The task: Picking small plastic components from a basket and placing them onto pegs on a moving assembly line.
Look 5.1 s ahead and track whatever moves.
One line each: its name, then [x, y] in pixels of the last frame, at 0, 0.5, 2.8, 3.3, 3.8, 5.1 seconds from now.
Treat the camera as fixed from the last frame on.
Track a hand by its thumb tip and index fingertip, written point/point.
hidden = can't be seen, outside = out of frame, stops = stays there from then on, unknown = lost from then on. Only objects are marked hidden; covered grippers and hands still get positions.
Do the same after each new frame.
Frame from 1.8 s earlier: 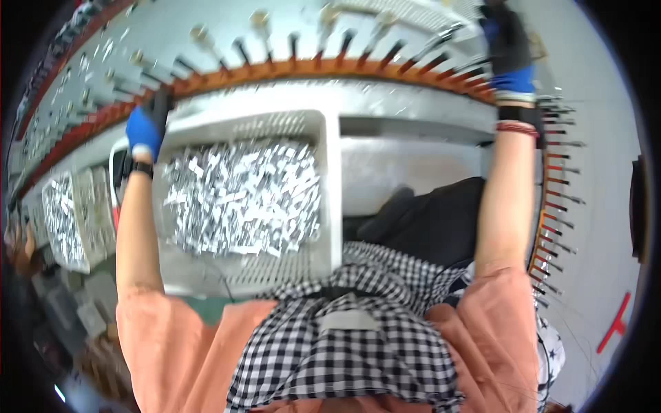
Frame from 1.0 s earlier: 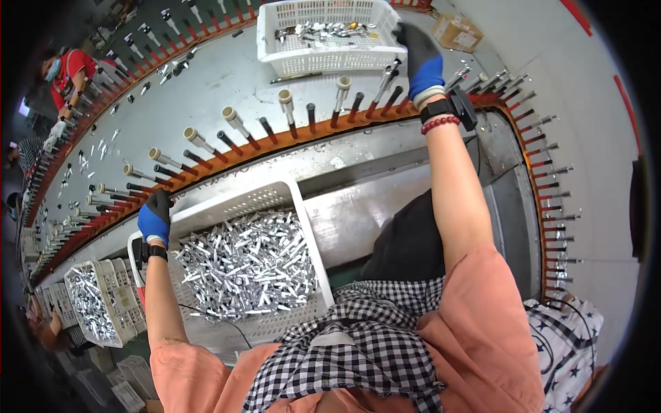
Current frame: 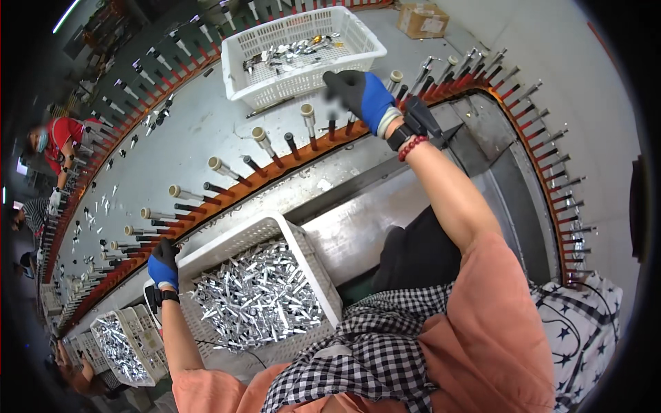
left hand: [163, 238]/[171, 246] [162, 237]/[170, 242] [171, 279]/[174, 260] [255, 324]/[244, 298] [332, 309]/[329, 291] [362, 279]/[362, 268]
right hand: [325, 76]/[331, 96] [365, 30]/[353, 18] unknown

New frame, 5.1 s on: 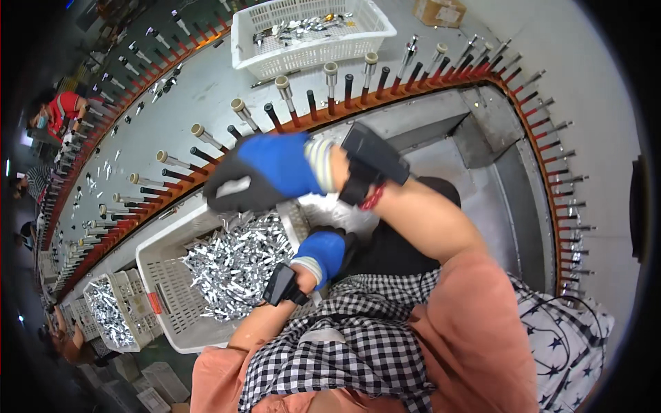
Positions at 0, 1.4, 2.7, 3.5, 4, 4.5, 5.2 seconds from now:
small shiny silver plastic component: [411, 45] [411, 45] [259, 275] [243, 310] [239, 331] [226, 339] [232, 351]
left hand: [349, 250]/[350, 239] [310, 143]/[281, 112] [249, 292]/[240, 283] [244, 318]/[232, 311] [243, 352]/[231, 330] [229, 362]/[216, 339] [234, 367]/[220, 352]
right hand: [233, 172]/[224, 155] [385, 58]/[378, 32] [231, 278]/[211, 247] [196, 315]/[180, 285] [191, 343]/[182, 314] [181, 348]/[172, 330] [184, 372]/[178, 341]

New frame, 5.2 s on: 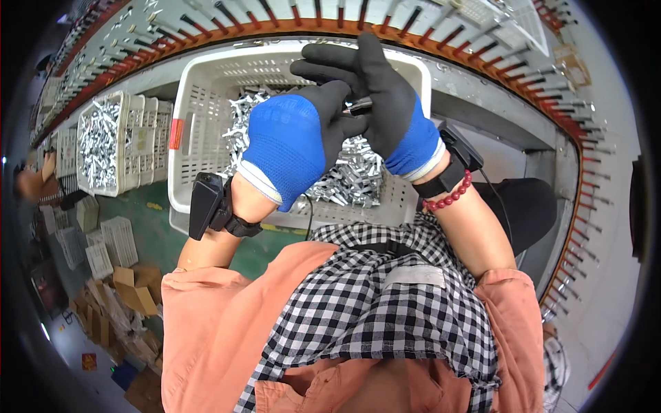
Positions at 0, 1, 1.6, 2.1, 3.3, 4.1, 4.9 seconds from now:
large white perforated plastic basket of silver parts: [299, 139] [299, 139] [299, 139] [299, 139] [299, 139] [299, 162] [377, 176]
small shiny silver plastic component: hidden outside outside outside [486, 19] hidden hidden
small shiny silver plastic component: hidden hidden hidden hidden [538, 71] [538, 71] [565, 116]
left hand: [354, 124]/[353, 93] [295, 157]/[291, 146] [107, 49]/[114, 37] [163, 42]/[176, 34] outside/[317, 10] [197, 162]/[205, 155] [287, 166]/[284, 160]
right hand: [376, 36]/[310, 54] [289, 87]/[292, 68] [140, 3]/[140, 25] outside [501, 14]/[486, 5] [445, 45]/[430, 53] [582, 114]/[577, 105]

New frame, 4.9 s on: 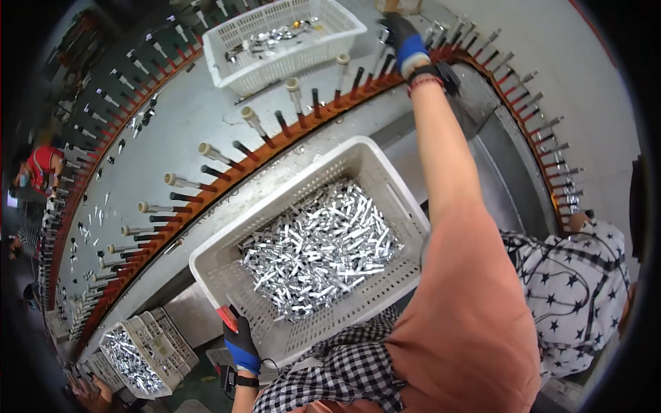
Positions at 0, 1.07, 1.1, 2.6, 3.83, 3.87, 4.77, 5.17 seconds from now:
large white perforated plastic basket of silver parts: [313, 251] [296, 249] [295, 250] [296, 239] [314, 254] [312, 255] [310, 259] [306, 257]
small shiny silver plastic component: hidden hidden hidden hidden [219, 141] [219, 141] [219, 141] [198, 158]
left hand: [241, 318]/[237, 315] [231, 327]/[232, 312] [232, 327]/[233, 312] [218, 401]/[207, 389] [160, 176]/[173, 193] [155, 184]/[167, 203] [195, 238]/[199, 237] [184, 143]/[202, 154]
right hand: [386, 18]/[377, 16] [368, 188]/[379, 177] [369, 189]/[380, 177] [367, 184]/[371, 182] [396, 208]/[402, 196] stops

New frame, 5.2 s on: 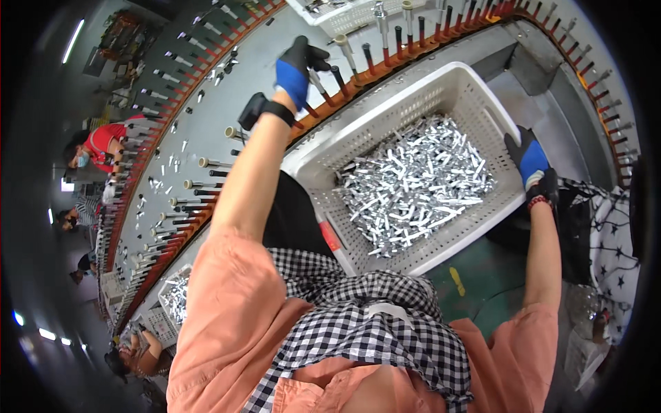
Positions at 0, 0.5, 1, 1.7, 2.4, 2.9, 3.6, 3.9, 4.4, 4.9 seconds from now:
large white perforated plastic basket of silver parts: [408, 178] [417, 175] [418, 177] [414, 177] [405, 187] [420, 178] [417, 171] [415, 175] [410, 183] [440, 185]
small shiny silver plastic component: hidden hidden hidden hidden hidden [405, 9] [328, 52] [377, 99] hidden hidden
left hand: [300, 40]/[319, 54] [328, 123]/[326, 121] [296, 56]/[307, 66] [316, 39]/[331, 56] [292, 21]/[299, 14] [388, 114]/[397, 103] [318, 19]/[332, 42] [371, 54]/[383, 83] [359, 99]/[361, 84] [367, 103]/[369, 108]
right hand: [508, 135]/[512, 127] [506, 137]/[516, 118] [505, 136]/[515, 122] [502, 139]/[505, 135] [501, 135]/[508, 134] [504, 136]/[505, 130] [501, 135]/[506, 134] [503, 136]/[508, 135] [504, 135]/[508, 133] [509, 149]/[515, 142]

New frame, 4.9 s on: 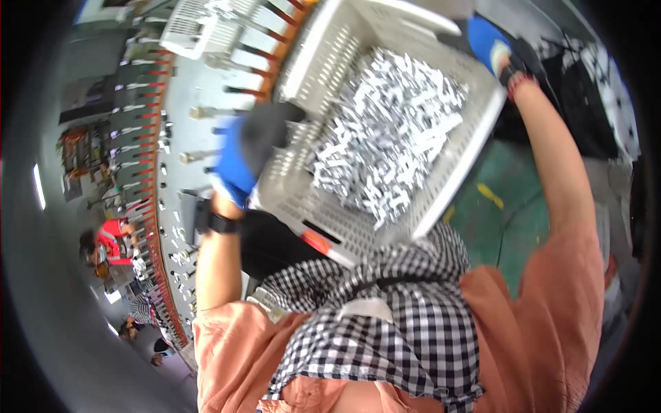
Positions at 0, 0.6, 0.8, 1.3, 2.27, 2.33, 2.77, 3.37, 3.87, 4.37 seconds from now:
large white perforated plastic basket of silver parts: [379, 132] [341, 140] [338, 138] [342, 139] [346, 141] [343, 139] [351, 139] [347, 142] [355, 142] [355, 141]
small shiny silver plastic component: hidden outside outside outside [204, 41] hidden hidden hidden hidden hidden
left hand: [232, 126]/[245, 124] [227, 80]/[239, 86] [222, 59]/[237, 50] [223, 25]/[237, 40] [198, 24]/[221, 37] [197, 27]/[216, 45] [308, 83]/[299, 81] [192, 28]/[211, 33] [323, 103]/[312, 105] [308, 145]/[311, 145]
right hand: [422, 53]/[425, 42] [400, 47]/[408, 42] [400, 46]/[407, 41] [400, 47]/[409, 43] [399, 45]/[409, 42] [397, 44]/[405, 40] [404, 40]/[413, 33] [402, 45]/[411, 38] [400, 42]/[409, 35] [403, 38]/[412, 31]

